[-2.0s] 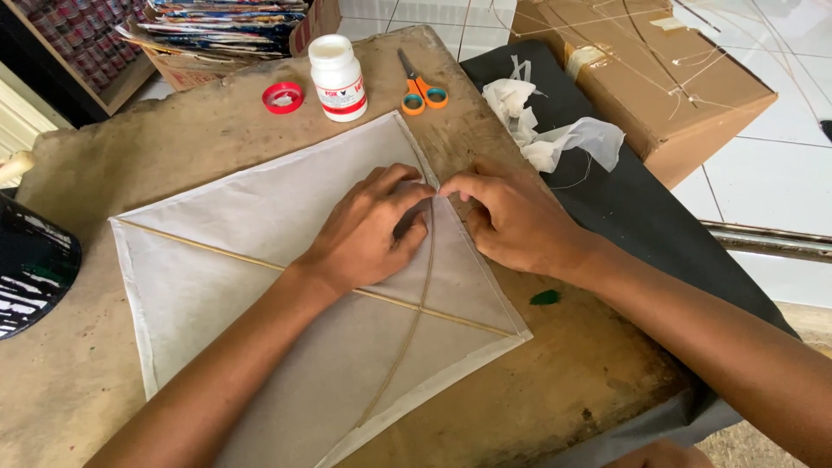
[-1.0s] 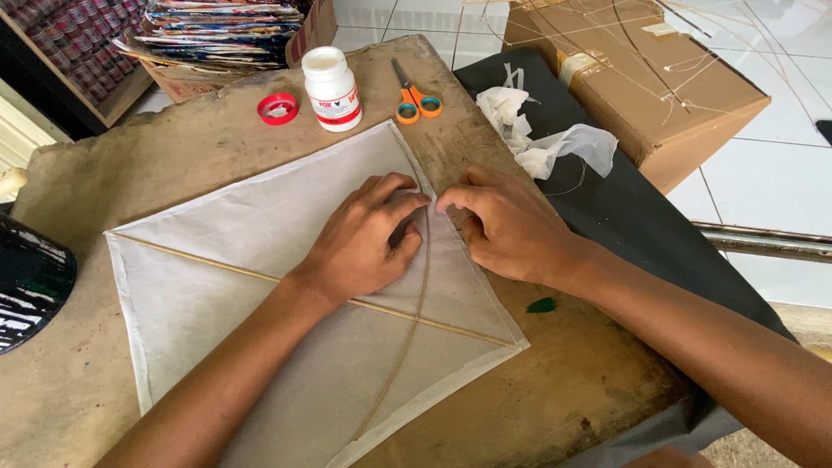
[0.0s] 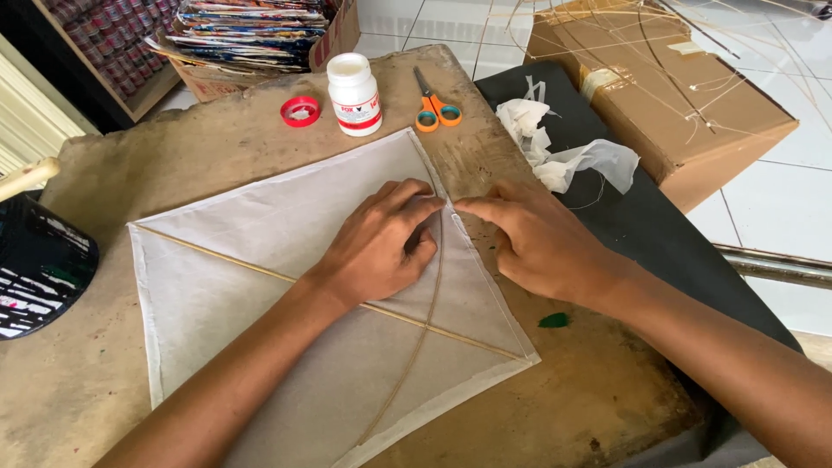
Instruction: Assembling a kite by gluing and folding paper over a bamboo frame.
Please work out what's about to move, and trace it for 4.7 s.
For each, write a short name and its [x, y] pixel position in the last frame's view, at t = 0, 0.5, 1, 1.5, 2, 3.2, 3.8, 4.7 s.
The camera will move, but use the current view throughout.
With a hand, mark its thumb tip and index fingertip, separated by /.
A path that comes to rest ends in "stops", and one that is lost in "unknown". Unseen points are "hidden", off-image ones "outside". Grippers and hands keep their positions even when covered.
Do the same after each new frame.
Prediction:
left hand: [424, 231]/[442, 209] [424, 232]/[443, 207] [422, 233]/[444, 208] [421, 234]/[443, 208] [421, 232]/[443, 208] [420, 231]/[440, 210] [446, 261]/[461, 269] [440, 269]/[468, 270]
right hand: [503, 234]/[461, 209] [501, 248]/[457, 218] [517, 272]/[466, 251] [527, 275]/[479, 271] [523, 273]/[480, 272] [520, 256]/[468, 233] [529, 280]/[479, 259] [538, 301]/[491, 299]

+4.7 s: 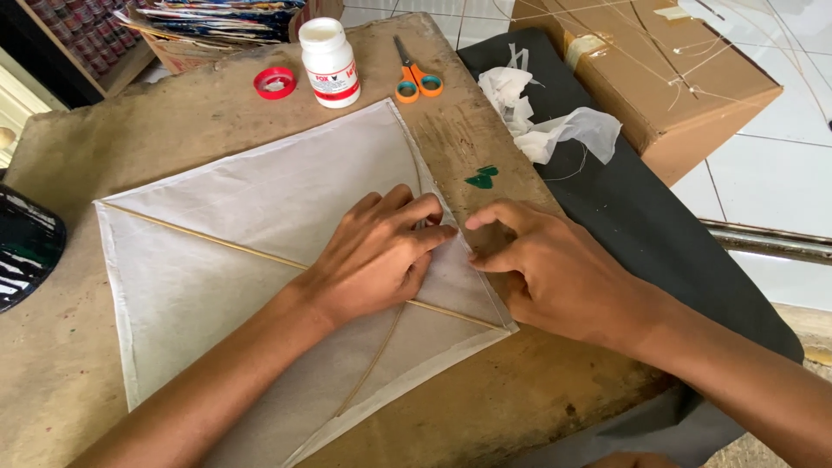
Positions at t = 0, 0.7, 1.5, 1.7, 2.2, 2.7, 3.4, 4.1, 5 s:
left hand: [419, 241]/[447, 242] [415, 241]/[448, 244] [401, 188]/[420, 180] [357, 113]/[332, 85] [328, 82]/[284, 20] [319, 84]/[286, 31] [392, 162]/[401, 146] [443, 257]/[453, 263] [437, 265]/[458, 269]
right hand: [517, 271]/[471, 271] [515, 271]/[465, 257] [493, 197]/[469, 175] [419, 133]/[406, 101] [315, 75]/[314, 41] [320, 85]/[321, 55] [447, 184]/[425, 165] [529, 271]/[474, 268] [535, 275]/[483, 268]

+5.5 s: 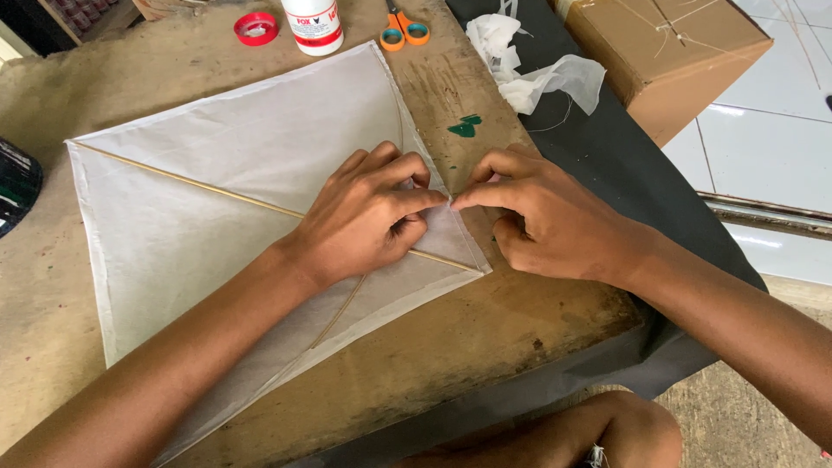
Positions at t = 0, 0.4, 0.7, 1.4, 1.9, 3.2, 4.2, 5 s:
left hand: [412, 205]/[437, 208] [415, 206]/[444, 200] [413, 206]/[444, 203] [418, 210]/[441, 202] [412, 207]/[441, 202] [414, 207]/[441, 203] [423, 208]/[428, 208] [438, 258]/[452, 242]
right hand: [507, 220]/[460, 214] [526, 236]/[466, 237] [524, 224]/[464, 219] [525, 245]/[461, 237] [534, 257]/[479, 278] [529, 240]/[467, 226] [542, 243]/[472, 244] [537, 258]/[469, 254]

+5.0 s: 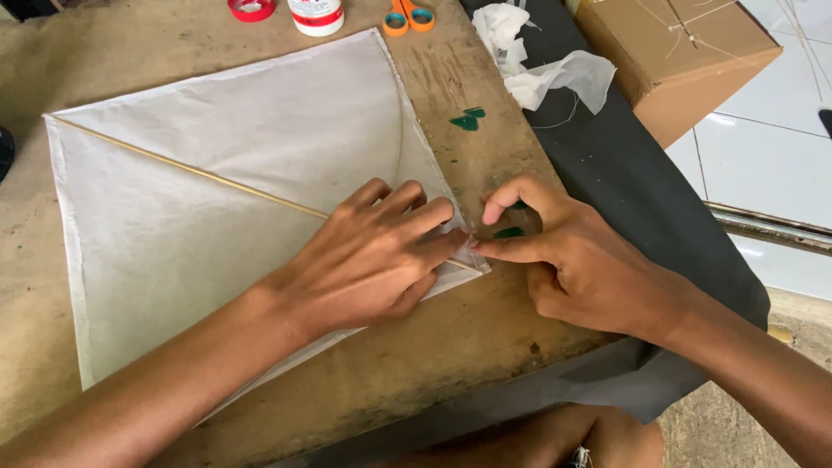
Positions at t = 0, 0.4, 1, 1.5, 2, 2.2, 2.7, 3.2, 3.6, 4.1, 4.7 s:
left hand: [435, 256]/[451, 239] [433, 256]/[454, 236] [435, 260]/[456, 235] [435, 261]/[457, 234] [435, 262]/[459, 234] [434, 262]/[458, 234] [433, 260]/[454, 236] [434, 263]/[458, 236] [423, 257]/[465, 238] [385, 251]/[397, 217] [373, 238]/[374, 228]
right hand: [538, 260]/[467, 252] [548, 263]/[479, 278] [546, 256]/[486, 276] [545, 261]/[480, 276] [538, 251]/[467, 244] [539, 251]/[468, 251] [542, 253]/[477, 241] [544, 249]/[478, 250] [509, 236]/[473, 214] [524, 218]/[482, 190] [525, 210]/[485, 178]

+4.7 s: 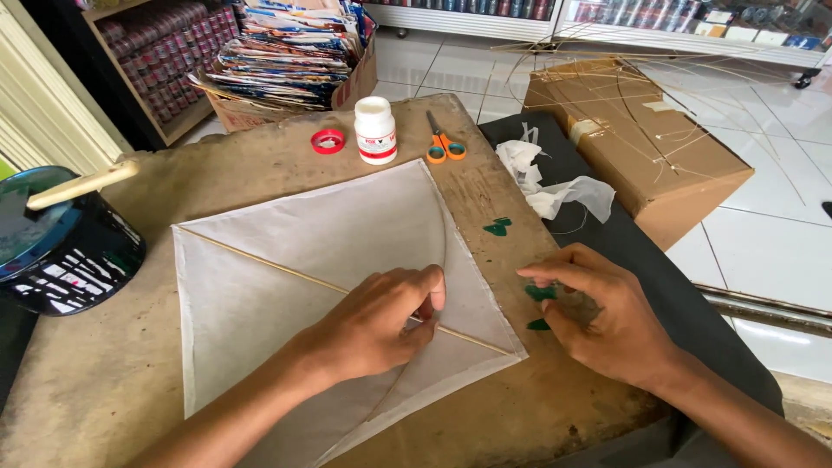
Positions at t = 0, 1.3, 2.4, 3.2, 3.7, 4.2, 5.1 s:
white paper kite with bamboo frame: [348, 291] [323, 330] [340, 363] [346, 362] [351, 359] [350, 359] [350, 352]
left hand: [427, 321]/[428, 313] [393, 335]/[405, 333] [373, 328]/[401, 298] [245, 240]/[250, 229] [178, 267]/[205, 248] [181, 264]/[202, 256] [178, 269]/[190, 271]
right hand: [552, 300]/[518, 275] [535, 274]/[504, 245] [428, 219]/[402, 208] [381, 223]/[369, 191] [284, 259]/[265, 231] [225, 255]/[202, 231] [219, 266]/[198, 234]

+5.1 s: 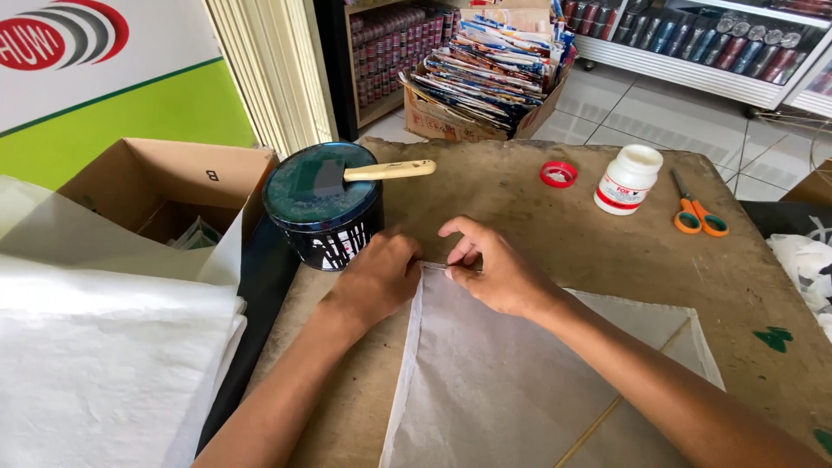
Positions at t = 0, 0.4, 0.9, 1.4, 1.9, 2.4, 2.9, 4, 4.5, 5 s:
left hand: [413, 264]/[418, 268] [412, 266]/[418, 270] [411, 263]/[420, 267] [422, 263]/[435, 250] [431, 262]/[444, 249] [428, 265]/[442, 253] [423, 267]/[437, 259] [428, 264]/[436, 258] [426, 268]/[427, 263] [424, 270]/[420, 270]

